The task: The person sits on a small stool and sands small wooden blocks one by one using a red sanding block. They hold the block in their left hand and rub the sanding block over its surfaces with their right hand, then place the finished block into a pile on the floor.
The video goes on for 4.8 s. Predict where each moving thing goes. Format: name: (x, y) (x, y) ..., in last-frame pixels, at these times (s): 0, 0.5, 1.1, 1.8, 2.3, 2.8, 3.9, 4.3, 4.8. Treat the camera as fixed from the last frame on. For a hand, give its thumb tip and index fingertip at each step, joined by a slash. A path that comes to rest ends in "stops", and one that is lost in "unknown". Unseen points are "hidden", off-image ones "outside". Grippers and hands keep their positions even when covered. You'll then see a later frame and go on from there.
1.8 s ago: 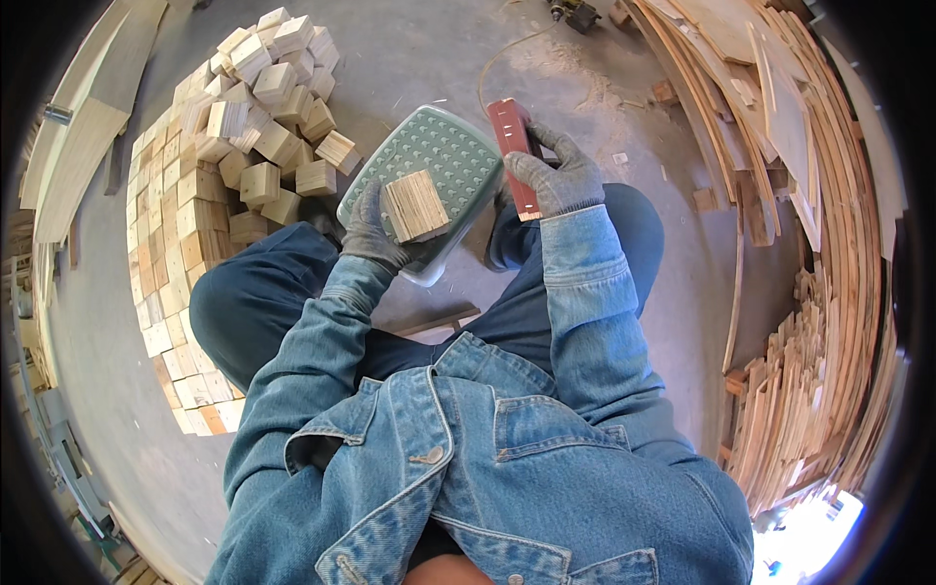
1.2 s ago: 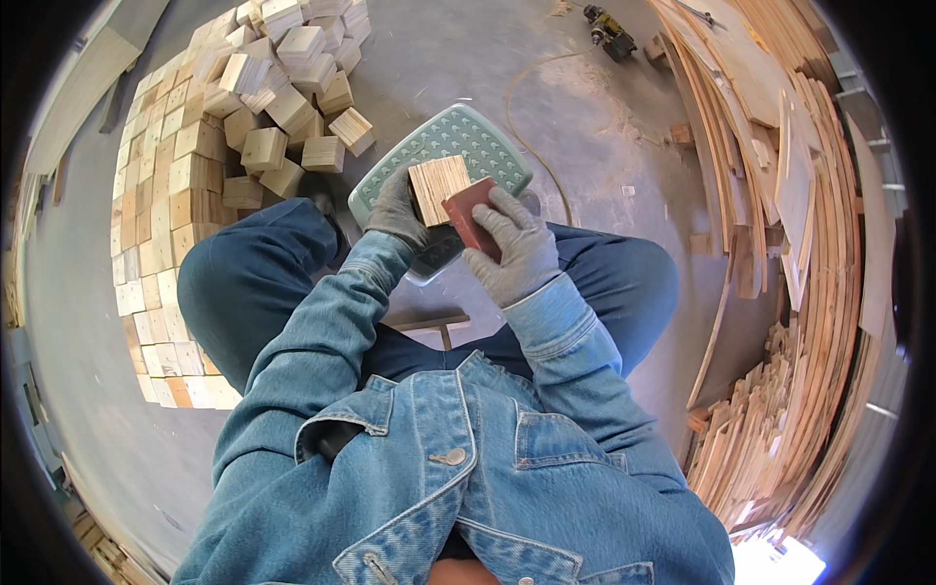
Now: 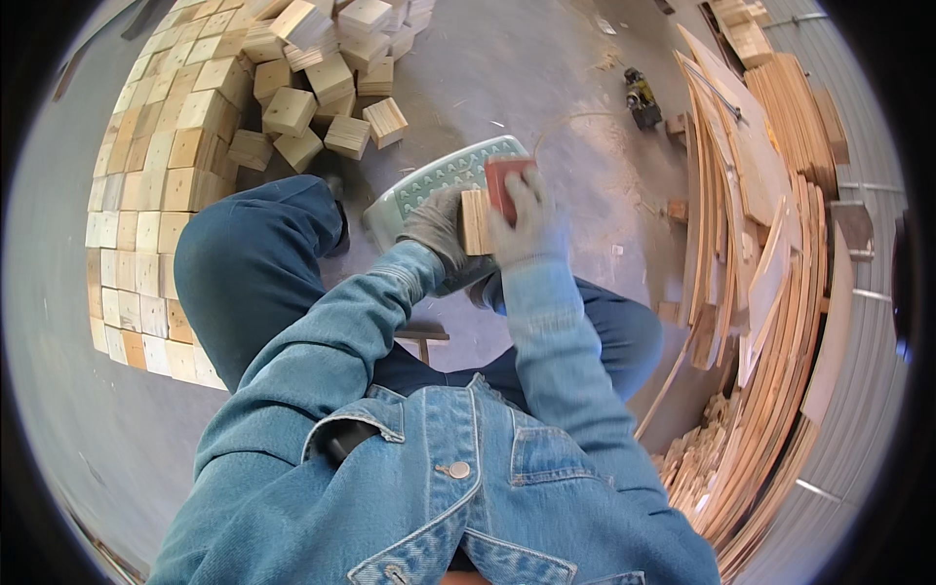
small layered wooden block: (484, 221) (479, 220) (478, 226) (487, 220) (490, 225) (489, 222) (474, 194) (477, 198) (485, 200)
red sanding block: (510, 189) (495, 159) (489, 213) (491, 253) (524, 231) (520, 212) (519, 232) (526, 241) (520, 248)
left hand: (485, 248)/(468, 190) (486, 246)/(473, 193) (487, 255)/(471, 194) (484, 255)/(466, 191) (487, 256)/(469, 192) (494, 258)/(474, 196) (463, 254)/(451, 198) (462, 245)/(447, 189) (478, 225)/(462, 166)
right hand: (494, 213)/(511, 178) (483, 179)/(494, 149) (476, 240)/(484, 206) (483, 289)/(490, 252) (505, 256)/(527, 218) (509, 238)/(528, 200) (512, 239)/(534, 211) (514, 245)/(534, 219) (497, 279)/(517, 240)

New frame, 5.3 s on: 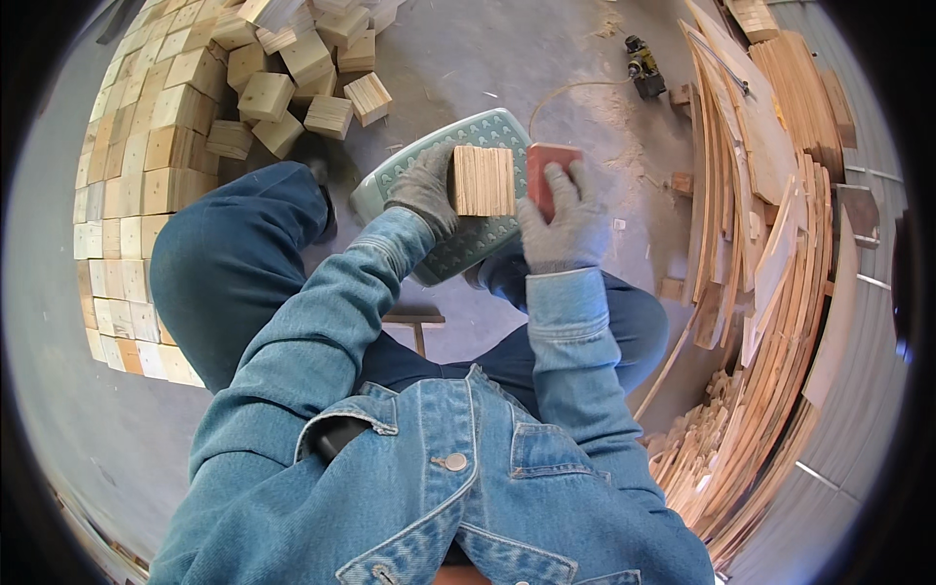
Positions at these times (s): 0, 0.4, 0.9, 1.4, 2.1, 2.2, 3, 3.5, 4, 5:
red sanding block: (553, 178) (519, 222) (551, 176) (519, 190) (517, 208) (515, 165) (491, 142) (495, 244) (500, 160) (510, 240)
left hand: (463, 201)/(458, 149) (472, 205)/(460, 148) (473, 206)/(468, 150) (477, 209)/(466, 149) (476, 212)/(462, 151) (477, 211)/(463, 151) (488, 214)/(474, 152) (485, 213)/(466, 151) stops
right hand: (527, 205)/(554, 170) (488, 257)/(510, 214) (523, 204)/(549, 168) (500, 217)/(518, 177) (495, 238)/(514, 196) (495, 190)/(512, 152) (473, 168)/(484, 129) (479, 282)/(488, 241) (476, 188)/(491, 149) (492, 271)/(505, 227)

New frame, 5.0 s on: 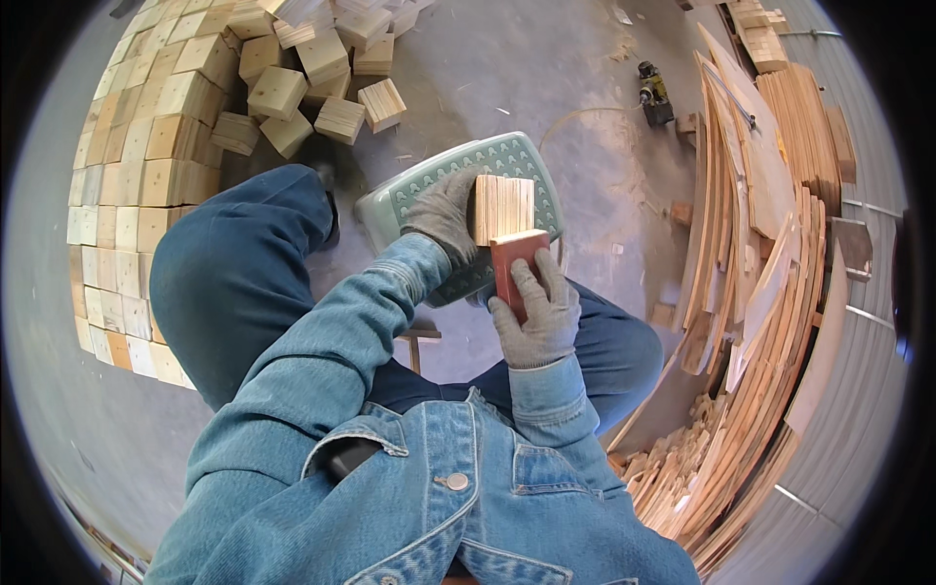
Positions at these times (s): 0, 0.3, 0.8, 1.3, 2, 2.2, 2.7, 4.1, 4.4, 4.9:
small layered wooden block: (503, 209) (500, 210) (517, 212) (557, 195) (195, 217) (233, 282) (237, 318) (235, 327) stops
red sanding block: (521, 269) (540, 202) (561, 230) (602, 233) (615, 256) (609, 258) (607, 259) (602, 257) (608, 257) (673, 268)
left hand: (493, 232)/(482, 176) (491, 236)/(481, 175) (506, 238)/(496, 178) (552, 248)/(522, 139) (210, 253)/(158, 191) (236, 307)/(207, 250) (250, 334)/(239, 277) (230, 327)/(222, 284) (246, 356)/(235, 327) (256, 353)/(251, 330)
right hand: (500, 298)/(518, 256) (521, 229)/(542, 189) (566, 214)/(570, 202) (621, 222)/(617, 211) (633, 249)/(632, 235) (628, 250)/(628, 236) (621, 252)/(621, 239) (612, 248)/(616, 237) (623, 249)/(625, 237) (691, 271)/(685, 255)

